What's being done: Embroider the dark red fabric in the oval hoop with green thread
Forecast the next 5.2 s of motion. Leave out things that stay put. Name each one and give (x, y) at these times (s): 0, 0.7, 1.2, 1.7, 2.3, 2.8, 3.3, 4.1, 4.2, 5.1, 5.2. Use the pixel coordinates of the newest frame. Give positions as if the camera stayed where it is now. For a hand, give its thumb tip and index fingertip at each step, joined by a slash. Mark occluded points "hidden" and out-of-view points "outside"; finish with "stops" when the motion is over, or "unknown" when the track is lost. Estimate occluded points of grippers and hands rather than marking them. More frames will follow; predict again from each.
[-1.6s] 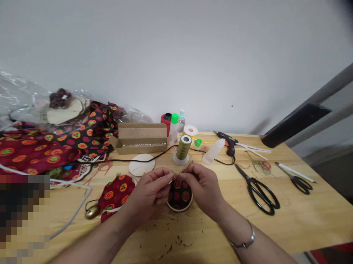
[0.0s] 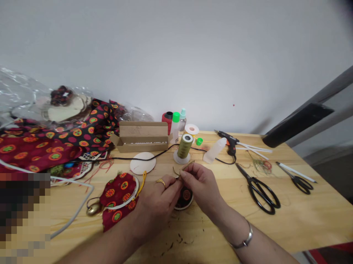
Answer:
green thread: (179, 175) (179, 176) (190, 170) (182, 175) (180, 176) (181, 178) (181, 178) (180, 178) (180, 178) (180, 171) (180, 171)
left hand: (178, 189)/(184, 182) (178, 188)/(184, 184) (167, 173)/(170, 166) (180, 181)/(187, 175) (181, 181)/(183, 185) (180, 183)/(179, 187) (179, 184)/(179, 189) (180, 185)/(180, 189) (180, 186)/(180, 190) (178, 176)/(177, 180) (176, 175)/(177, 179)
right hand: (180, 172)/(183, 176) (180, 172)/(184, 176) (192, 163)/(194, 169) (183, 176)/(185, 182) (182, 178)/(184, 182) (179, 180)/(185, 182) (181, 181)/(185, 182) (181, 183)/(185, 183) (180, 183)/(185, 183) (182, 169)/(183, 181) (183, 169)/(182, 180)

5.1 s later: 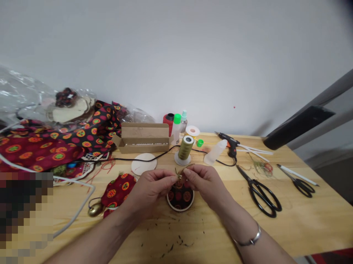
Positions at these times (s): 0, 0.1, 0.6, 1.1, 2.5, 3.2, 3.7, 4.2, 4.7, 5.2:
left hand: (178, 177)/(178, 181) (177, 176)/(178, 180) (180, 179)/(181, 180) (180, 180)/(180, 183) (179, 183)/(178, 186) (178, 178)/(178, 178) (177, 175)/(175, 175) (174, 171)/(172, 172) (177, 175)/(177, 174) (178, 176)/(178, 176)
right hand: (183, 170)/(184, 182) (184, 170)/(183, 181) (179, 176)/(179, 178) (179, 176)/(183, 182) (180, 180)/(181, 183) (183, 178)/(180, 184) (181, 183)/(179, 189) (175, 196)/(174, 201) (180, 173)/(184, 175) (175, 181)/(175, 176)

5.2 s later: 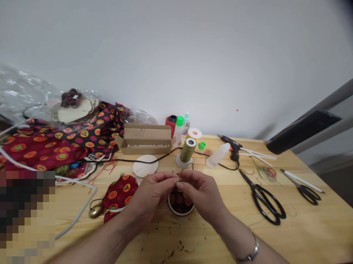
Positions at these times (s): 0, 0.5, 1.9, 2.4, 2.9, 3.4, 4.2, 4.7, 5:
left hand: (180, 179)/(180, 179) (180, 180)/(179, 180) (184, 184)/(186, 185) (185, 184)/(188, 182) (185, 184)/(186, 186) stops
right hand: (178, 184)/(177, 179) (181, 184)/(181, 190) (183, 177)/(187, 185) (185, 176)/(189, 185) (185, 176)/(189, 185) (186, 175)/(189, 184) (184, 180)/(181, 180) (183, 181)/(187, 185) (185, 180)/(188, 184)

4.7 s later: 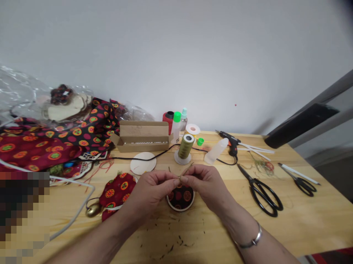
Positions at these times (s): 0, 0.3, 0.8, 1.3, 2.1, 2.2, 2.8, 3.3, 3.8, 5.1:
left hand: (182, 180)/(182, 184) (182, 181)/(184, 182) (174, 175)/(175, 178) (182, 193)/(189, 195) (177, 174)/(182, 168) (178, 174)/(185, 173) (180, 183)/(185, 189) (180, 180)/(177, 191) (182, 183)/(180, 192) (182, 185)/(182, 194)
right hand: (181, 178)/(184, 181) (183, 177)/(186, 181) (189, 170)/(190, 176) (186, 169)/(192, 176) (180, 179)/(185, 183) (180, 179)/(185, 183) (179, 178)/(185, 182) (180, 178)/(186, 181) (180, 181)/(186, 183) (182, 184)/(188, 187)

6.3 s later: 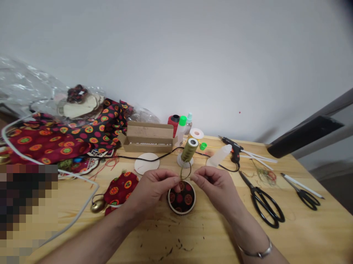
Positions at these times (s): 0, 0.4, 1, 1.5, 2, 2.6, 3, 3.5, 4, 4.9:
green thread: (185, 177) (182, 177) (183, 174) (182, 177) (185, 178) (186, 178) (189, 179) (186, 175) (193, 178) (196, 205)
left hand: (181, 178)/(180, 187) (178, 173)/(176, 181) (181, 178)/(181, 183) (185, 182)/(185, 185) (185, 184)/(188, 188) (186, 184)/(187, 189) (188, 188)/(187, 195) (187, 184)/(187, 191) (189, 192)/(188, 200) unknown
right hand: (191, 176)/(192, 182) (177, 197)/(175, 203) (191, 168)/(182, 173) (182, 178)/(182, 181) (185, 178)/(190, 187) (187, 174)/(189, 185) (191, 170)/(193, 180) (183, 176)/(184, 182) (198, 162)/(197, 170) (199, 159)/(197, 170)

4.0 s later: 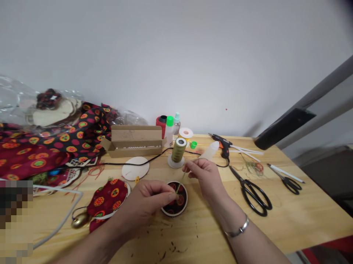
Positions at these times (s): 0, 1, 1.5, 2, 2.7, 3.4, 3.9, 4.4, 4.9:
green thread: (183, 178) (188, 205) (174, 174) (173, 176) (173, 178) (172, 179) (173, 176) (172, 177) (175, 176)
right hand: (186, 162)/(187, 170) (188, 159)/(188, 170) (185, 167)/(181, 176) (181, 170)/(180, 172) (169, 189)/(176, 177) (165, 191)/(168, 186) (170, 186)/(169, 192) (170, 181)/(168, 185) (173, 182)/(174, 185)

